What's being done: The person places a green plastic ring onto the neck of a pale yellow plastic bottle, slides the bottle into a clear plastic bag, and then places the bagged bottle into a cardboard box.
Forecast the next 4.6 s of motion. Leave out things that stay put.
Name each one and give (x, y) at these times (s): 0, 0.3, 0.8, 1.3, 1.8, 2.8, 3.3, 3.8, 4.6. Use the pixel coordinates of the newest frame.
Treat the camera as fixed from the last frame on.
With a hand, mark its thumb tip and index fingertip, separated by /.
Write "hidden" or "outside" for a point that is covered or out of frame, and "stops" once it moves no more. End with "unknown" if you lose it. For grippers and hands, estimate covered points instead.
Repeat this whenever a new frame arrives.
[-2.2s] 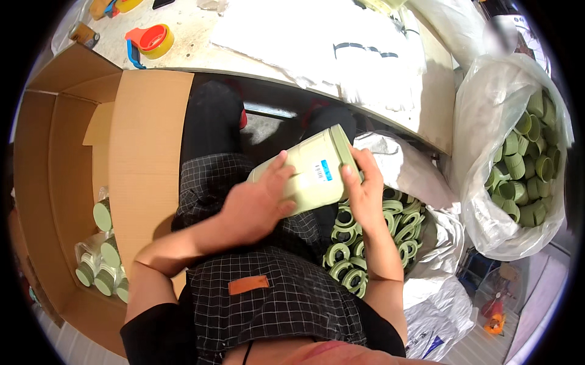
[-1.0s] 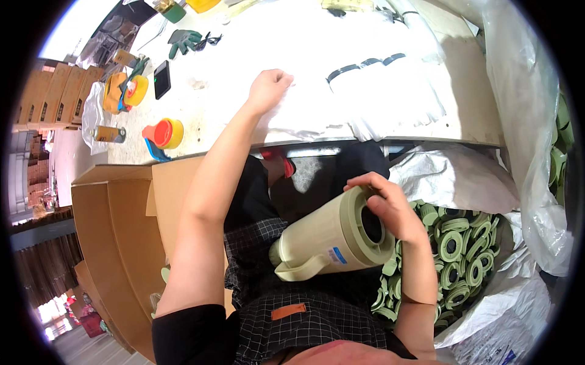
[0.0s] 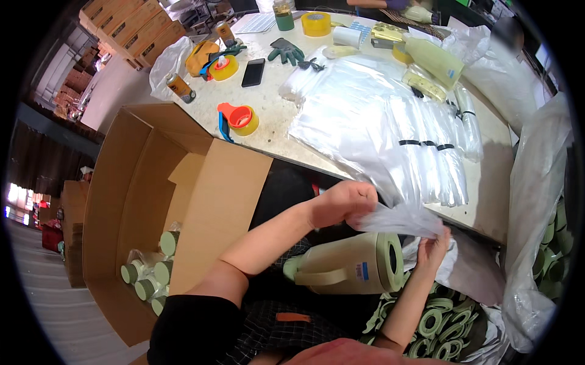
pale yellow flask with green cap and base ring: (346, 265) (346, 265) (319, 213) (177, 183) (184, 226) (179, 219) (175, 214) stops
clear plastic bag: (398, 214) (399, 225) (339, 185) (178, 169) (188, 210) (183, 202) (180, 196) stops
left hand: (369, 206)/(370, 206) (368, 234)/(369, 212) (326, 265)/(305, 230) (154, 204)/(147, 193) (180, 212)/(176, 207) (342, 214)/(353, 199) (346, 242)/(348, 236) (351, 244)/(352, 239) (359, 247)/(359, 243)
right hand: (431, 224)/(434, 221) (409, 261)/(413, 258) (317, 269)/(326, 246) (240, 289)/(225, 255) (263, 270)/(261, 252) (237, 311)/(235, 241) (307, 171)/(310, 164) (286, 186)/(287, 177) (291, 186)/(290, 177)

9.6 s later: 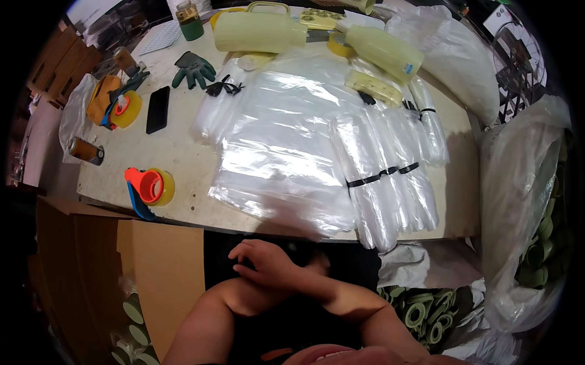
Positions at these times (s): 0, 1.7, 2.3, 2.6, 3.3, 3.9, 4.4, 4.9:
pale yellow flask with handle: (384, 52) (384, 52) (384, 52) (402, 54) (384, 226) (323, 327) (288, 318) (280, 284)
left hand: (321, 273)/(319, 267) (321, 276)/(318, 271) (326, 277)/(323, 272) (334, 282)/(332, 277) (330, 269)/(327, 263) (326, 312)/(330, 295) (287, 329)/(278, 312) (230, 305)/(234, 292)
right hand: (238, 267)/(234, 256) (233, 268)/(229, 257) (365, 141)/(375, 123) (414, 72)/(439, 76) (435, 232)/(449, 210) (324, 327)/(332, 310) (527, 236)/(518, 232) (525, 260)/(530, 254)

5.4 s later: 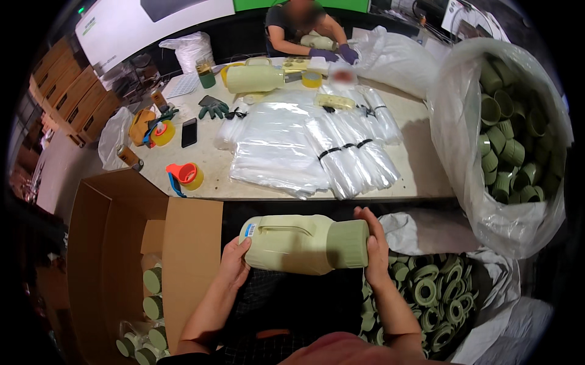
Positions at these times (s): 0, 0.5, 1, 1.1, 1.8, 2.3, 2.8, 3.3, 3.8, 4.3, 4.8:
pale yellow flask with handle: (291, 245) (308, 234) (294, 197) (274, 221) (287, 229) (316, 270) (319, 272) (318, 272) (316, 259) (306, 268) (309, 264)
green ribbed cup cap: (347, 245) (362, 252) (347, 247) (338, 260) (312, 286) (280, 295) (282, 297) (281, 296) (282, 290) (270, 295) hidden
green plastic ring: hidden hidden hidden hidden hidden hidden hidden hidden (381, 312) (335, 243) (329, 236)
left hand: (249, 238)/(258, 235) (267, 254)/(265, 247) (238, 222)/(247, 199) (232, 232)/(252, 218) (265, 230)/(268, 223) (299, 272)/(301, 253) (301, 276)/(303, 255) (298, 274)/(300, 254) (294, 261)/(295, 243) (284, 265)/(287, 250) (296, 284)/(286, 257)
right hand: (369, 245)/(359, 216) (373, 239)/(357, 232) (348, 253)/(358, 232) (319, 272)/(354, 247) (361, 275)/(368, 264) (348, 313)/(358, 314) (353, 318)/(370, 312) (381, 314)/(397, 313) (378, 305)/(388, 304) (334, 272)/(333, 240) (331, 248)/(329, 232)

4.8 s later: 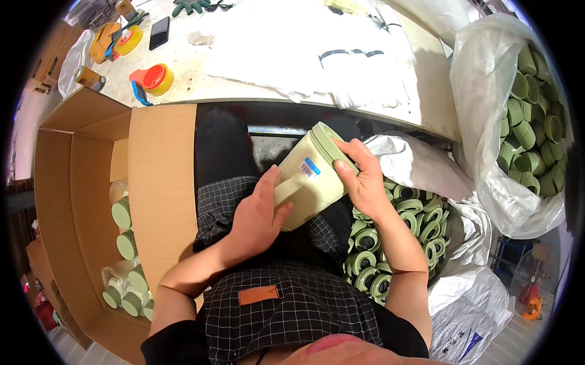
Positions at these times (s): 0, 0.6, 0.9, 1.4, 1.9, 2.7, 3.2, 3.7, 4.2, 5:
pale yellow flask with handle: (305, 181) (321, 184) (319, 187) (318, 189) (322, 188) (317, 173) (305, 194) (314, 193) (304, 195) (312, 190)
green plastic ring: (335, 150) (353, 161) (352, 171) (351, 179) (361, 173) (354, 155) (351, 186) (391, 163) (357, 186) (353, 181)
left hand: (288, 204)/(278, 169) (298, 199)/(293, 172) (299, 203)/(296, 174) (306, 211)/(305, 177) (306, 204)/(303, 176) (304, 193)/(302, 158) (290, 180)/(298, 170) (289, 185)/(294, 171) (284, 185)/(292, 171) (279, 196)/(283, 182)
right hand: (337, 164)/(334, 144) (452, 95)/(408, 76) (415, 143)/(386, 98) (356, 181)/(350, 141) (353, 185)/(361, 156) (350, 162)/(358, 142) (346, 206)/(349, 175) (386, 177)/(387, 152) (343, 218)/(348, 184) (355, 145)/(346, 131)

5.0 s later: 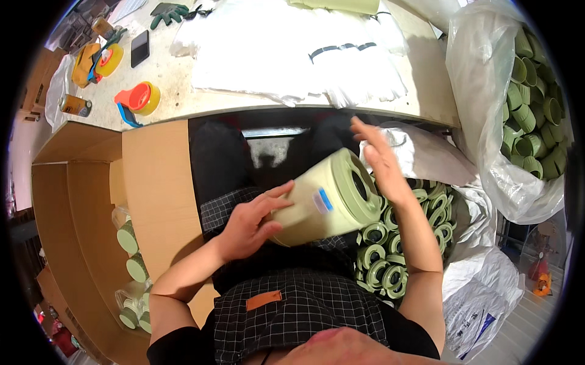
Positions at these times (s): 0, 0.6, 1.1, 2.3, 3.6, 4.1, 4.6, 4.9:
pale yellow flask with handle: (315, 203) (322, 190) (316, 190) (115, 204) (123, 174) stops
green ribbed cup cap: hidden (272, 209) (264, 219) (152, 268) (122, 170) stops
green plastic ring: (356, 187) (357, 184) (355, 179) (81, 146) hidden hidden hidden hidden
clear plastic bag: hidden (277, 73) (339, 100) (106, 197) (128, 204) stops
pale yellow flask with handle: (336, 4) (336, 4) (336, 4) hidden (382, 33) (377, 34) (355, 24) (339, 36)
green ribbed cup cap: hidden hidden hidden hidden hidden (514, 141) (495, 110) (497, 116)
left hand: (283, 215)/(286, 199) (272, 58)/(268, 62) (323, 96)/(329, 106) (99, 239)/(95, 224) (215, 120)/(214, 96) (366, 95)/(347, 62) (322, 54)/(317, 54) (265, 43)/(269, 39)
right hand: (357, 154)/(345, 138) (345, 128)/(326, 127) (350, 118)/(349, 119) (235, 265)/(200, 234) (346, 76)/(345, 71) (513, 132)/(522, 139) (490, 104)/(504, 115) (499, 113)/(506, 124)

